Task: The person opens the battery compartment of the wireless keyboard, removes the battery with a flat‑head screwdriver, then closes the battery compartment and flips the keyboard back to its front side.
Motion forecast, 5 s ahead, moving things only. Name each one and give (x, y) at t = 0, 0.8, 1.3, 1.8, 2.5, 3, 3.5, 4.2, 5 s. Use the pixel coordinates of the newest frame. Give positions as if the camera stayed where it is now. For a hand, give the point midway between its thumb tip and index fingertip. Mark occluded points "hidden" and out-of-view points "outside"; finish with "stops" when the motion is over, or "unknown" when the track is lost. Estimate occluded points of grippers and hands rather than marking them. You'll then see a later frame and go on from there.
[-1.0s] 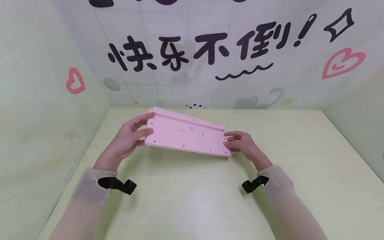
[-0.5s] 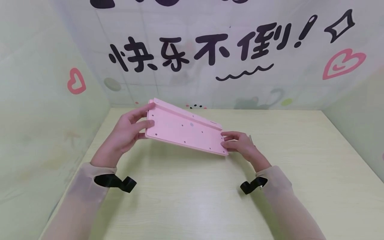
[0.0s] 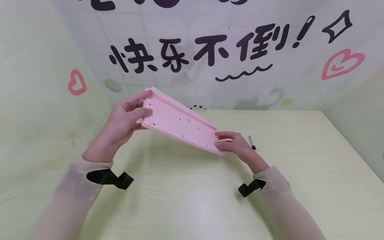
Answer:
pink wireless keyboard: (182, 125) (183, 124) (184, 123) (185, 122) (187, 119) (191, 119) (195, 119) (204, 117) (211, 114)
left hand: (152, 100) (158, 98) (165, 95) (169, 93) (178, 84) (190, 79) (203, 76) (213, 89) (189, 120)
right hand: (217, 140) (205, 141) (192, 142) (190, 138) (191, 130) (195, 129) (202, 125) (212, 121) (225, 118)

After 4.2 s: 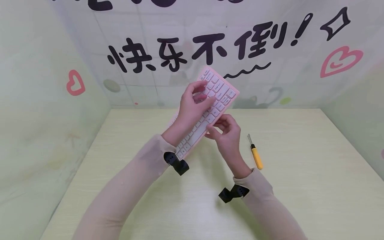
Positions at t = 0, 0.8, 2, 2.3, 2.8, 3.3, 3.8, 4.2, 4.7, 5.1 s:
pink wireless keyboard: (202, 116) (209, 113) (211, 111) (209, 112) (204, 116) (200, 121) (199, 126) (196, 132) (197, 144) (197, 149)
left hand: (211, 88) (188, 120) (167, 132) (164, 134) (159, 136) (154, 134) (153, 128) (153, 129) (156, 140) (157, 143)
right hand: (211, 120) (224, 117) (231, 113) (232, 112) (244, 108) (247, 110) (245, 121) (241, 131) (240, 144) (239, 150)

